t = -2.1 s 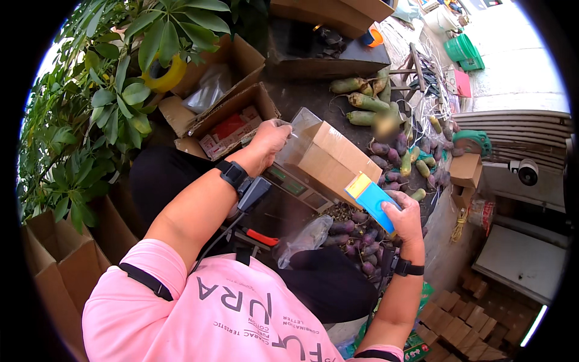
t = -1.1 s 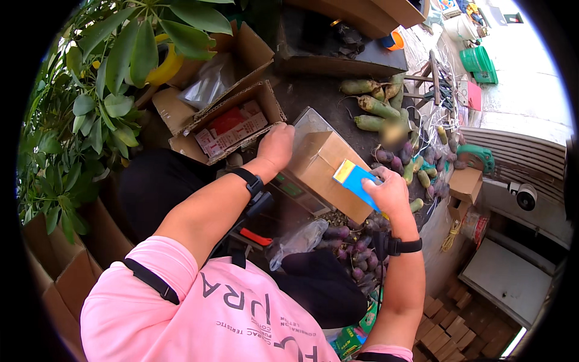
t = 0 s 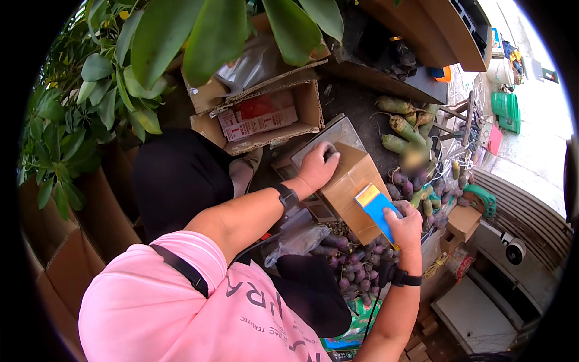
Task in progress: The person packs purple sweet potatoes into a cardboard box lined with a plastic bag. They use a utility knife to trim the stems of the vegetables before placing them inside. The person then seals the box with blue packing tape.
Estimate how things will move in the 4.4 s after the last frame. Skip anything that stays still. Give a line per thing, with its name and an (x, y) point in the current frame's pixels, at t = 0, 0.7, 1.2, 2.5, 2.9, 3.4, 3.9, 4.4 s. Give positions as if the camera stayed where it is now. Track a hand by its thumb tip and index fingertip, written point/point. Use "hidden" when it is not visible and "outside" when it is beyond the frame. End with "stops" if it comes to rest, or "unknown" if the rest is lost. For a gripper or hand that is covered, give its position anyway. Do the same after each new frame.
blue and orange tape dispenser: (380, 212) (376, 211) (374, 211) (414, 280) (398, 263) (382, 239) (382, 238) (378, 235)
closed cardboard box: (353, 188) (349, 189) (359, 197) (360, 198) (360, 200) (354, 198) (351, 191) (353, 190)
left hand: (338, 157)/(333, 152) (321, 150)/(316, 147) (360, 173)/(365, 140) (349, 196)/(364, 176) (342, 184)/(352, 181) (336, 187)/(343, 188) (356, 232)/(373, 205) (367, 234)/(394, 208)
right hand: (387, 210)/(393, 205) (385, 211)/(391, 206) (384, 215)/(392, 207) (430, 288)/(428, 280) (409, 267)/(411, 261) (393, 246)/(398, 240) (392, 244)/(396, 237) (388, 243)/(392, 236)

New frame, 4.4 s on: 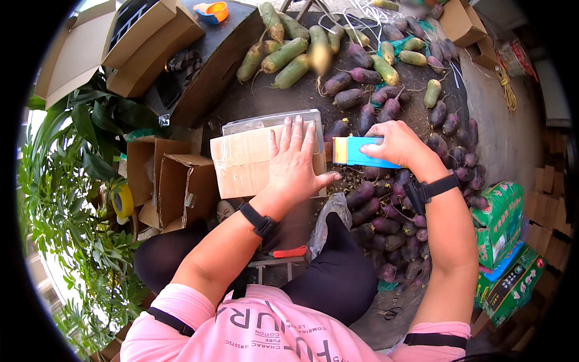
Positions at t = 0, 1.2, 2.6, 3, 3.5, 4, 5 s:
blue and orange tape dispenser: (365, 152) (360, 181) (294, 234) stops
closed cardboard box: (267, 160) (262, 161) (259, 161) (260, 157) (262, 141) (262, 142) (367, 227)
left hand: (329, 171)/(309, 123) (297, 162)/(305, 134) (300, 193)/(301, 154) (200, 162)/(197, 155) (214, 111)/(215, 113) (215, 108)/(219, 116) (398, 200)/(397, 179)
right hand: (367, 150)/(372, 137) (346, 178)/(347, 178) (320, 134)/(324, 120) (330, 165)/(329, 162) (319, 146)/(308, 159) (312, 152)/(304, 159) (376, 233)/(376, 225)

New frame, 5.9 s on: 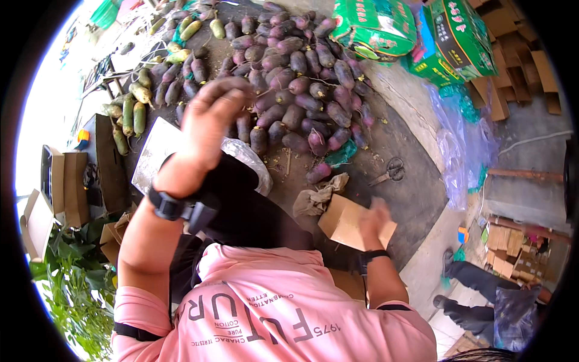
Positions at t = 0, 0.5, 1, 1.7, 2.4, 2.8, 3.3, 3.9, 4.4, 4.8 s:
open cardboard box: hidden hidden hidden hidden hidden (70, 214) (125, 164) (134, 174) (120, 195) (92, 220)
clear plastic bag: hidden hidden (129, 267) (129, 267) (129, 267) (129, 267) (129, 267) (129, 267) (127, 265) (94, 278)
left hand: (233, 97)/(242, 89) (95, 166)/(95, 157) (97, 209)/(96, 206) (129, 302)/(123, 302) (152, 353)/(146, 354) (123, 307)/(117, 305) (157, 273)/(155, 272) (153, 262)/(147, 256) (132, 263)/(133, 262) (108, 266)/(102, 264)
right hand: (355, 210)/(368, 203) (351, 227)/(351, 216) (293, 135)/(294, 130) (96, 283)/(97, 282) unknown

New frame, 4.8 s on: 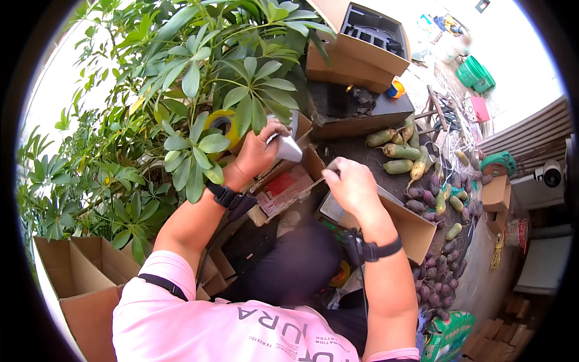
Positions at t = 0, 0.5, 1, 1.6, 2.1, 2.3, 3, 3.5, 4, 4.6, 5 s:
clear plastic bag: (285, 145) (297, 154) (301, 158) (279, 160) (296, 162) (293, 160) (333, 151) (414, 210) (460, 239) (433, 243) (435, 297)
clear plastic bag: hidden hidden hidden hidden hidden hidden (276, 149) (299, 158) (293, 118) (257, 182) (254, 175)
left hand: (275, 140)/(283, 135) (287, 177)/(294, 175) (291, 180)/(299, 189) (282, 165)/(280, 161) (258, 217)/(257, 204) (270, 212)/(269, 195) (253, 138)/(247, 135) (254, 152)/(252, 149) (271, 100)/(269, 89) (244, 179)/(240, 173) (428, 286)/(461, 271)
right hand: (328, 173)/(334, 171) (325, 149)/(323, 146) (342, 159)/(336, 155) (302, 177)/(298, 165) (326, 159)/(329, 158) (321, 167)/(325, 166) (394, 162)/(391, 162) (477, 222)/(468, 213) (497, 245)/(490, 234) (454, 254)/(454, 243) (443, 286)/(439, 281)

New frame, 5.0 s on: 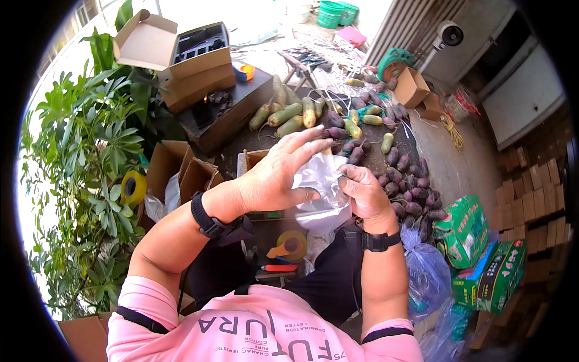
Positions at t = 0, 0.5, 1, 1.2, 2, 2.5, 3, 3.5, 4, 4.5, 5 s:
open cardboard box: (261, 167) (261, 167) (261, 167) (261, 167) (261, 167) (261, 167) (261, 167) (261, 167) (280, 164) (278, 163) (282, 171)
clear plastic bag: (320, 190) (321, 216) (338, 229) (336, 219) (354, 225) (340, 222) (302, 185) (287, 180) (300, 175) (296, 183) (279, 174)
left hand: (314, 187)/(329, 147) (325, 179)/(319, 173) (332, 203)/(334, 200) (323, 193)/(329, 191) (341, 216)/(334, 188) (317, 202)/(331, 193) (273, 169)/(275, 161) (251, 158)/(254, 152) (263, 158)/(263, 159) (243, 157)/(249, 154) (238, 160)/(240, 151)
right hand: (340, 177)/(331, 176) (350, 180)/(348, 182) (335, 217)/(340, 216) (361, 194)/(366, 198) (383, 196)/(385, 193) (334, 238)/(333, 227) (292, 219)/(297, 204) (306, 189)/(313, 187) (270, 186)/(271, 176) (273, 197)/(276, 190) (329, 147)/(325, 137)

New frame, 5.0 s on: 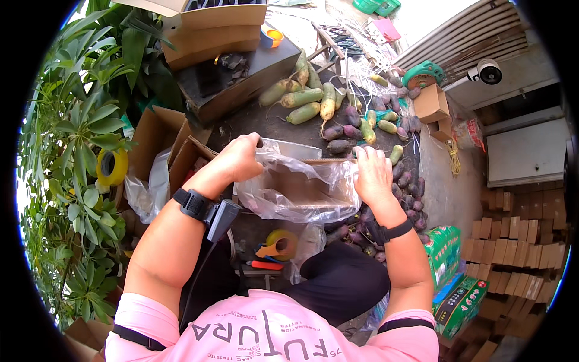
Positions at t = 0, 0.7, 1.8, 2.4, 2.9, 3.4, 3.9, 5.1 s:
open cardboard box: (303, 186) (291, 175) (300, 178) (293, 166) (299, 175) stops
clear plastic bag: (299, 187) (294, 170) (304, 176) (294, 164) (303, 174) stops
left hand: (253, 161)/(256, 148) (241, 146)/(239, 150) (261, 198)/(257, 190) (254, 170)/(245, 156) (247, 144)/(244, 133) (287, 199)/(279, 202) (270, 232)/(265, 224) (257, 280)/(258, 270)
right hand: (359, 169)/(358, 156) (353, 151)/(351, 154) (341, 198)/(348, 194) (337, 183)/(341, 172) (405, 193)/(400, 188) (345, 306)/(343, 305) (302, 285)/(300, 283) unknown

